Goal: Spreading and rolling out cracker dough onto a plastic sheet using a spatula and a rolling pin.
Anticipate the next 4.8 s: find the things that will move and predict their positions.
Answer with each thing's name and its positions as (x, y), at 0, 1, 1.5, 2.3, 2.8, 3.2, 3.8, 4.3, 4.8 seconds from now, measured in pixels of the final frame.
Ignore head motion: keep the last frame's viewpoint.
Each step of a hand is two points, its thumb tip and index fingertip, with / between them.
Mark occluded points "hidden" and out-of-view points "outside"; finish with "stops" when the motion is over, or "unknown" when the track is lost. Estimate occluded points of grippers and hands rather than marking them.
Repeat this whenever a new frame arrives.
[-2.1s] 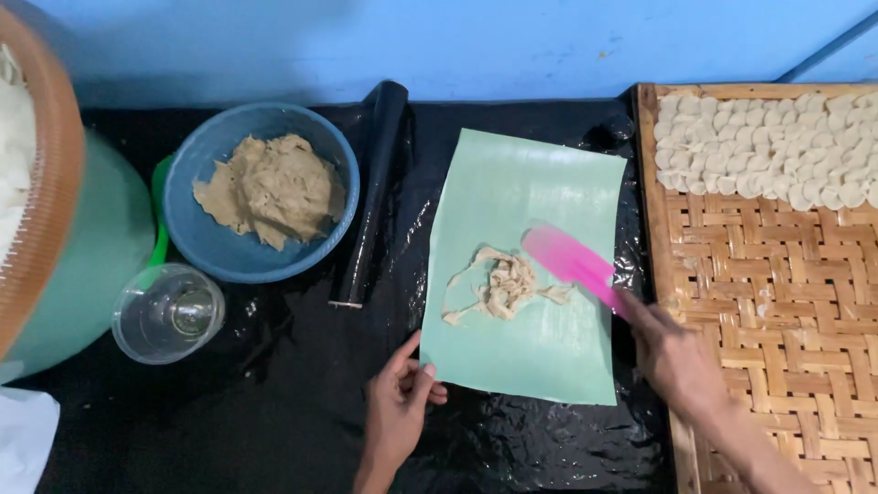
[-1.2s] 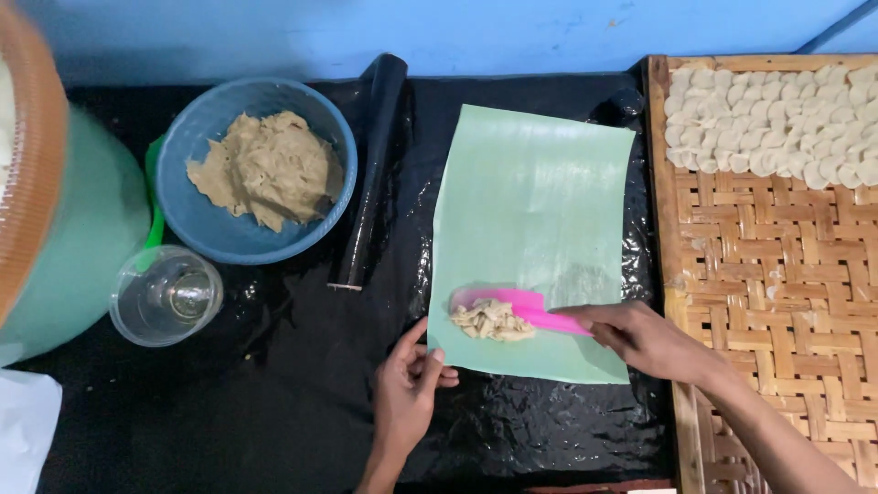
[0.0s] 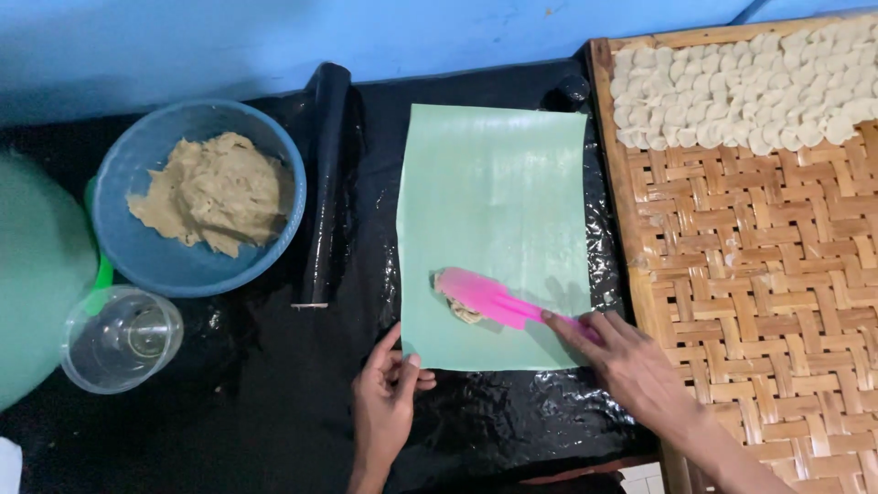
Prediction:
pink spatula: (508, 305) (488, 317) (567, 310) (626, 224) (597, 231) stops
black rolling pin: (322, 185) (331, 187) (334, 204) (488, 302) (494, 305) (488, 256) (481, 254) (469, 287) (474, 271)
piece of cracker dough: (462, 305) (463, 305) (470, 281) stops
left hand: (415, 356)/(403, 325) (365, 291)/(322, 260) (355, 272)/(302, 241) (423, 338)/(421, 296) (454, 332)/(434, 283) (450, 235)/(414, 186) (418, 307)/(409, 255) (430, 319)/(417, 271) (443, 263)/(406, 214)
right hand: (603, 340)/(553, 310) (568, 394)/(537, 331) (607, 383)/(602, 332) (664, 305)/(677, 257) (524, 314)/(531, 264) (512, 221)/(521, 175) (539, 367)/(511, 336) (520, 277)/(513, 234) (510, 229)/(511, 185)

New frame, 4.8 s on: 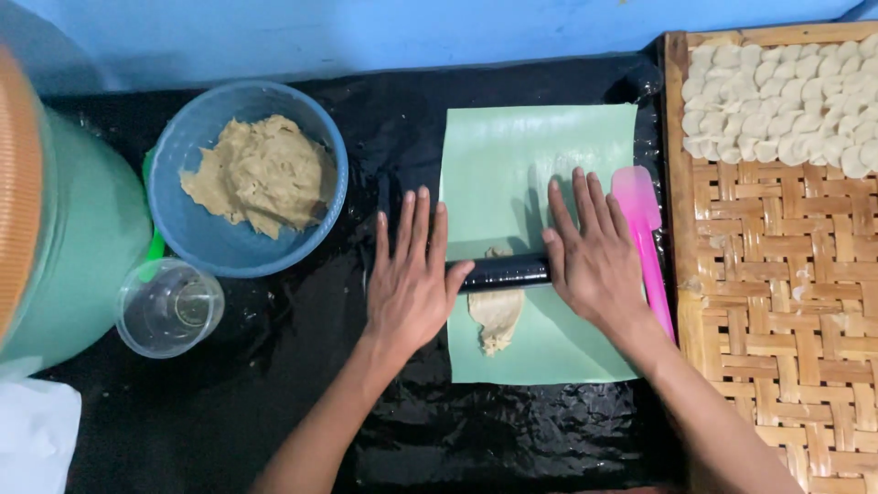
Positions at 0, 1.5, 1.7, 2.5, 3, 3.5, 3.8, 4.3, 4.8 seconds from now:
black rolling pin: (502, 272) (463, 236) (476, 271) (489, 289) (487, 278) (489, 306) (494, 265) (485, 311) (482, 308)
left hand: (469, 262)/(435, 206) (437, 293)/(417, 254) (446, 311)/(429, 263) (475, 292)/(449, 237) (469, 303)/(459, 251) (477, 320)/(452, 262) (482, 231)/(452, 177) (455, 331)/(455, 285) (455, 330)/(456, 289)
right hand: (547, 233)/(554, 184) (516, 309)/(501, 290) (537, 336)/(521, 312) (542, 273)/(550, 227) (551, 238)/(562, 204) (549, 293)/(567, 243) (551, 213)/(572, 166) (534, 345)/(562, 280) (552, 388)/(546, 355)

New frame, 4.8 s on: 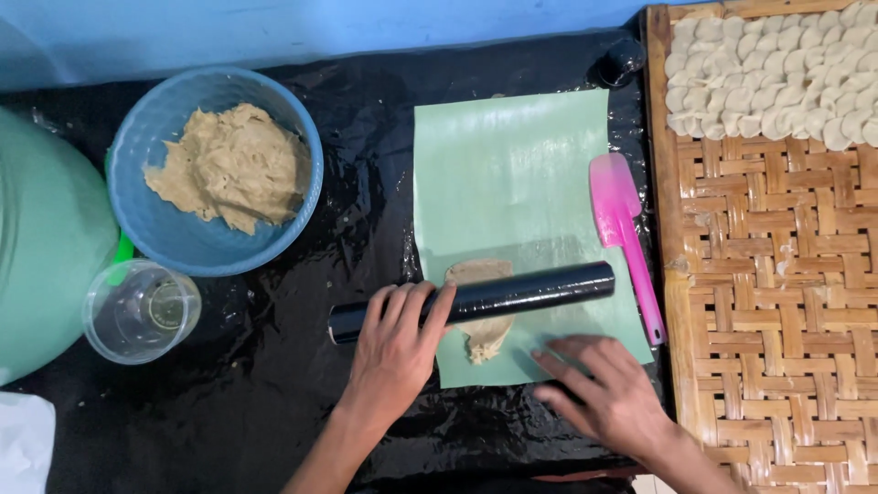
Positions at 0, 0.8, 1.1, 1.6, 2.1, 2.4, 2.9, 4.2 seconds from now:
black rolling pin: (473, 302) (477, 256) (475, 300) (478, 269) (476, 295) (478, 262) (469, 233) (474, 194)
left hand: (446, 325)/(446, 284) (467, 230)/(433, 174) (465, 325)/(438, 271) (465, 240)/(433, 192) (472, 307)/(439, 256) (471, 219)/(436, 165) (456, 200)/(440, 177) (456, 132)/(408, 78)
right hand: (544, 380)/(537, 347) (530, 212)/(541, 159) (531, 310)/(552, 254) (525, 220)/(537, 172) (522, 303)/(537, 251) (514, 230)/(522, 180) (524, 135)/(540, 98) (508, 126)/(520, 77)

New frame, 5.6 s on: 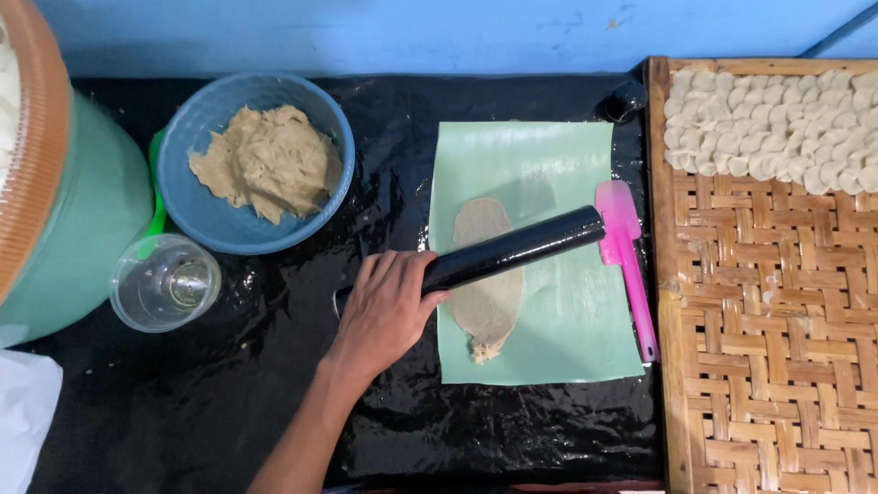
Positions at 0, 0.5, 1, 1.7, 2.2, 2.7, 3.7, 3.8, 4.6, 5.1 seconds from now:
black rolling pin: (473, 262) (469, 291) (456, 291) (461, 281) (464, 290) (470, 239) (466, 278) (473, 261) (491, 256) (485, 287)
light green plastic sheet: (532, 258) (524, 233) (513, 217) (513, 217) (513, 217) (513, 217) (512, 224) (512, 215) (518, 205) (518, 205)
left hand: (444, 297)/(427, 257) (444, 322)/(428, 281) (431, 329)/(411, 289) (439, 316)/(419, 276) (447, 308)/(434, 263) (448, 190)/(418, 145) (429, 304)/(434, 257) (429, 301)/(430, 253) (476, 215)/(453, 163) (463, 311)/(439, 255)

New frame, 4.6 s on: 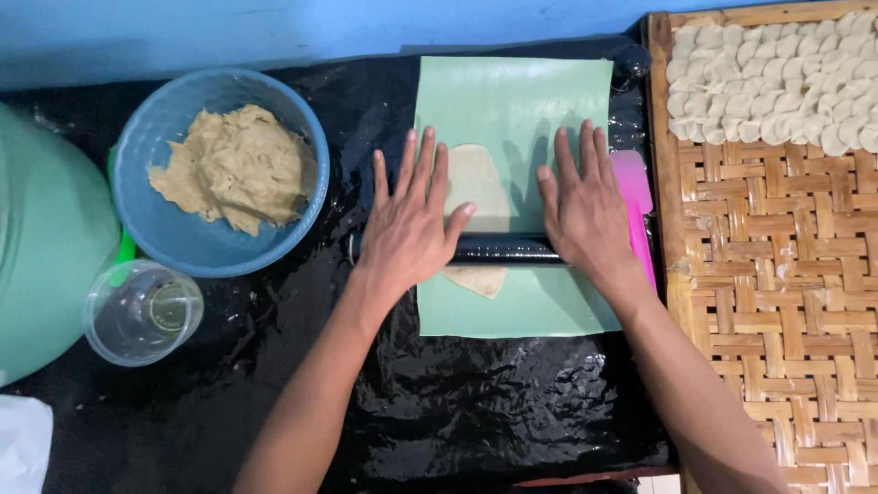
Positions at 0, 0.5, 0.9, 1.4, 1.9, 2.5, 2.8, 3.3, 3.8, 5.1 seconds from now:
black rolling pin: (487, 248) (480, 278) (486, 298) (488, 224) (485, 294) (492, 319) (484, 299) (480, 272) (490, 325) (494, 298)
left hand: (468, 207)/(440, 152) (461, 309)/(432, 252) (455, 331)/(444, 283) (465, 178)/(430, 127) (446, 318)/(436, 272) (457, 339)/(453, 296) (463, 297)/(442, 245) (454, 256)/(423, 205) (438, 352)/(440, 313) (459, 310)/(428, 260)
right hand: (543, 173)/(565, 132) (539, 276)/(570, 225) (545, 319)/(567, 269) (537, 162)/(570, 118) (533, 333)/(563, 276) (536, 325)/(543, 278) (531, 283)/(544, 231) (531, 238)/(554, 189) (550, 351)/(563, 308) (551, 309)/(585, 260)

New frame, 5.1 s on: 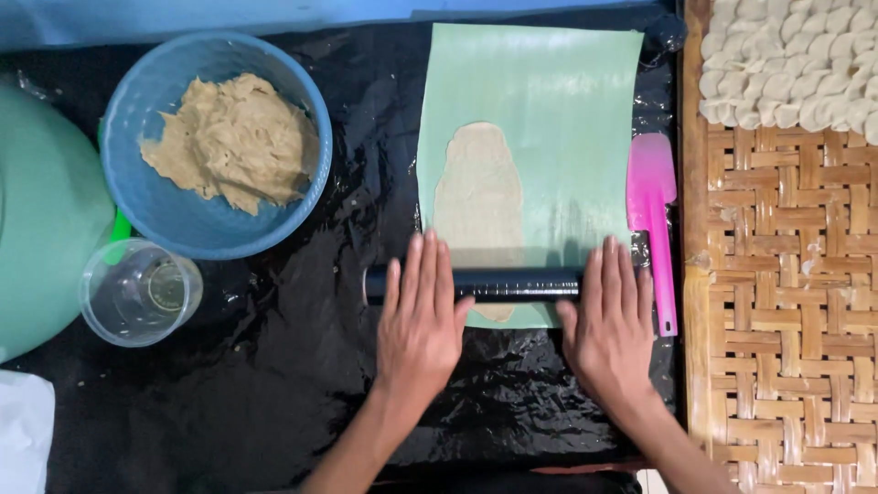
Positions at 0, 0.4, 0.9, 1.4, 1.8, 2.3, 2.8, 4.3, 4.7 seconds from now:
pink spatula: (656, 226) (656, 226) (656, 226) (692, 217) (407, 217) (269, 194) (228, 154) (306, 217) (456, 337)
black rolling pin: (505, 284) (508, 312) (364, 232) (349, 263) stops
light green plastic sheet: (528, 176) (528, 176) (528, 176) (528, 176) (528, 176) (528, 176) (528, 176) (528, 176) (522, 207)
small scoop of dough: hidden hidden hidden hidden hidden hidden hidden (340, 162) (492, 293)
left hand: (468, 297)/(436, 244) (449, 339)/(451, 302) (361, 303)/(321, 276) (415, 322)/(372, 289) (378, 282)/(376, 259) (263, 194)/(245, 209) (286, 159)/(287, 161) (292, 224)/(287, 231) (441, 370)/(442, 342)
right hand: (563, 298)/(600, 248) (580, 349)/(586, 325) (586, 384)/(610, 341) (648, 299)/(682, 290) (401, 346)/(405, 304) (343, 181)/(359, 155) (331, 193)/(343, 138) (446, 349)/(424, 271) (586, 381)/(572, 346)

